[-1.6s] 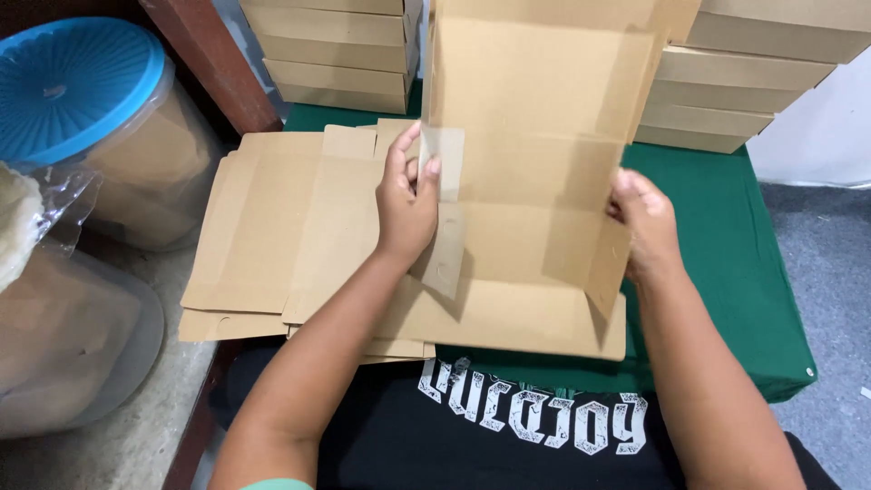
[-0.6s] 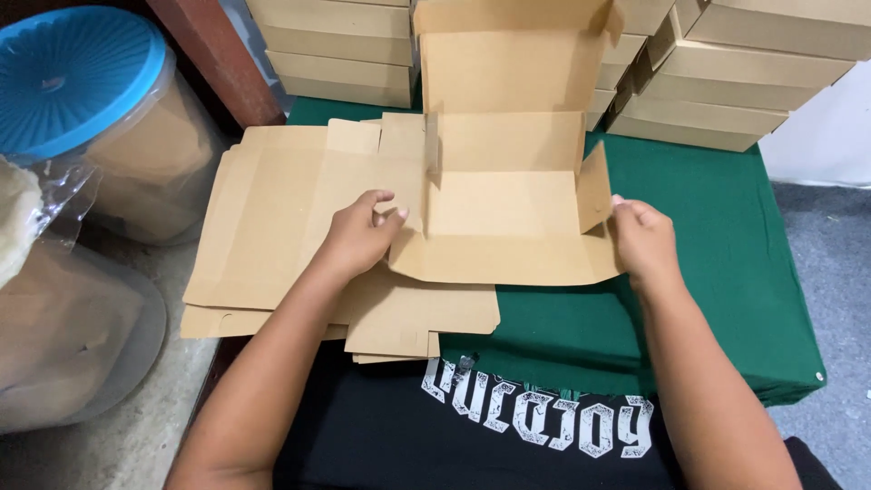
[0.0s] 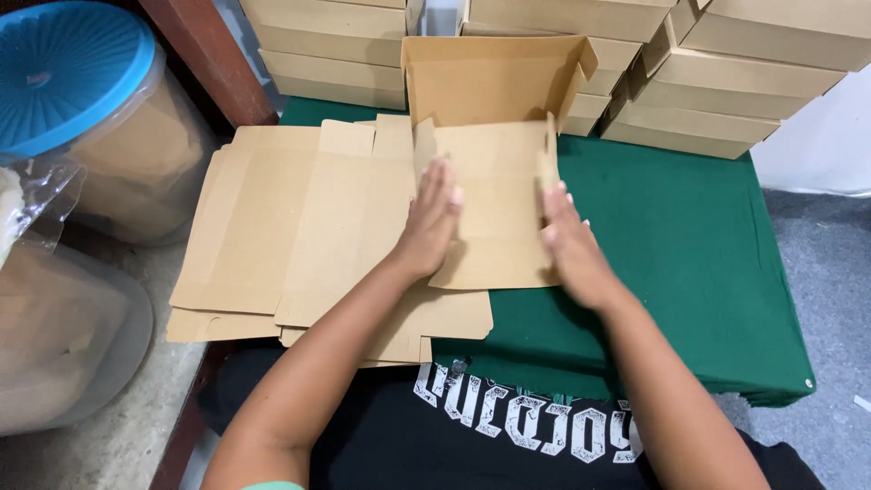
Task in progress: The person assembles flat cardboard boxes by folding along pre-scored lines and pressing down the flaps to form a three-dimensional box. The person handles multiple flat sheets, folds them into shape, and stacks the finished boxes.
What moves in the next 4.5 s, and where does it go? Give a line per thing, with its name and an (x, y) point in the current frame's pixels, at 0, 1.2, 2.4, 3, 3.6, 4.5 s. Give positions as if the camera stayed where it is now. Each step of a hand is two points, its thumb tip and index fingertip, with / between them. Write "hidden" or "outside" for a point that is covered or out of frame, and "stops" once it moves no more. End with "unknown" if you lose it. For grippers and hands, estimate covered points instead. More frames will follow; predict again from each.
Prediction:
brown cardboard box blank: (493, 170) (498, 168) (495, 173) (492, 184) (485, 194) (480, 198)
left hand: (453, 195)/(448, 166) (498, 246)/(485, 210) (465, 222)/(447, 191) (471, 245)/(452, 212) (425, 128)/(396, 81) (387, 98)/(395, 104)
right hand: (548, 226)/(550, 188) (576, 180)/(558, 162) (514, 219)/(530, 183) (508, 242)/(519, 198) (517, 252)/(520, 207) (524, 256)/(523, 209)

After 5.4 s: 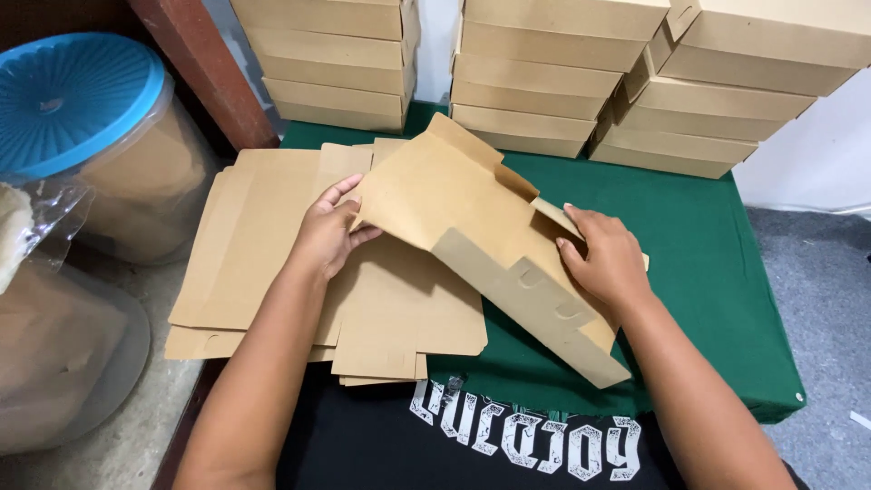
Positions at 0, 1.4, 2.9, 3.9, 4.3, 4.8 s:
brown cardboard box blank: (487, 238) (515, 216) (454, 205) (445, 201) (451, 195) (464, 203)
left hand: (356, 202)/(354, 176) (459, 201)/(459, 192) (487, 253)/(490, 230) (515, 232)/(507, 210) (533, 231)/(512, 193) (570, 223)/(574, 214)
right hand: (562, 245)/(567, 210) (583, 175)/(603, 134) (525, 230)/(514, 197) (503, 279)/(505, 263) (522, 259)/(522, 262) (566, 261)/(566, 263)

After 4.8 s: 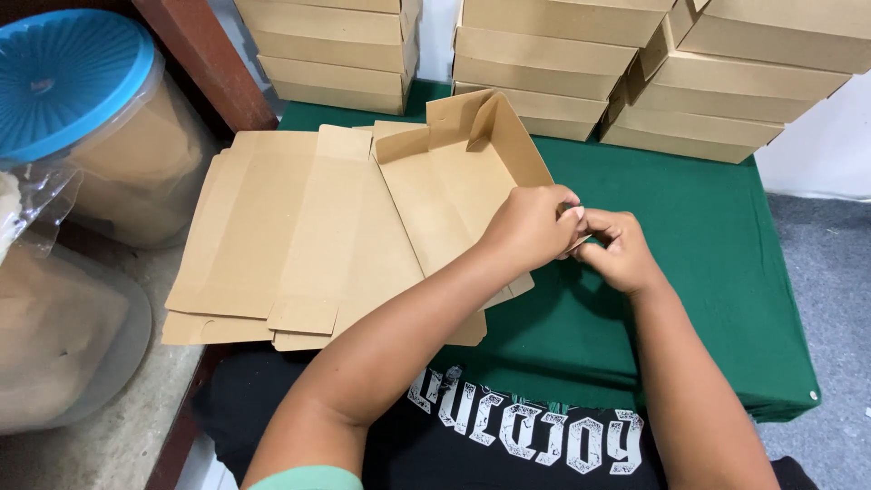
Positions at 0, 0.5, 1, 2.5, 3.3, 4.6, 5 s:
brown cardboard box blank: (463, 188) (488, 204) (500, 210) (441, 217) (423, 212) (429, 191) (420, 189)
left hand: (573, 209)/(578, 199) (615, 230)/(607, 194) (412, 183)/(374, 160) (349, 223)/(322, 187) (520, 136)/(524, 138) (513, 163)/(511, 161) (513, 168)/(511, 166)
right hand: (568, 249)/(568, 251) (613, 242)/(610, 244) (609, 241)/(599, 233) (535, 191)/(522, 175) (560, 193)/(550, 195) (567, 162)/(563, 163) (529, 169)/(533, 166)

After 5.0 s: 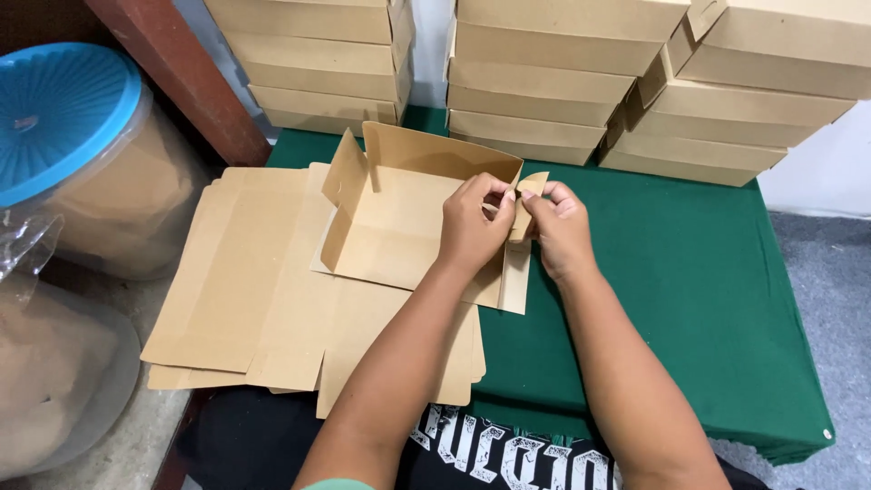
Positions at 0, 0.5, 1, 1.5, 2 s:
left hand: (508, 196)/(506, 194) (510, 200)/(506, 189) (508, 200)/(506, 192) (517, 201)/(514, 191) (518, 201)/(523, 179)
right hand: (525, 195)/(529, 191) (534, 193)/(537, 194) (534, 195)/(536, 196) (532, 194)/(534, 197) (549, 188)/(543, 196)

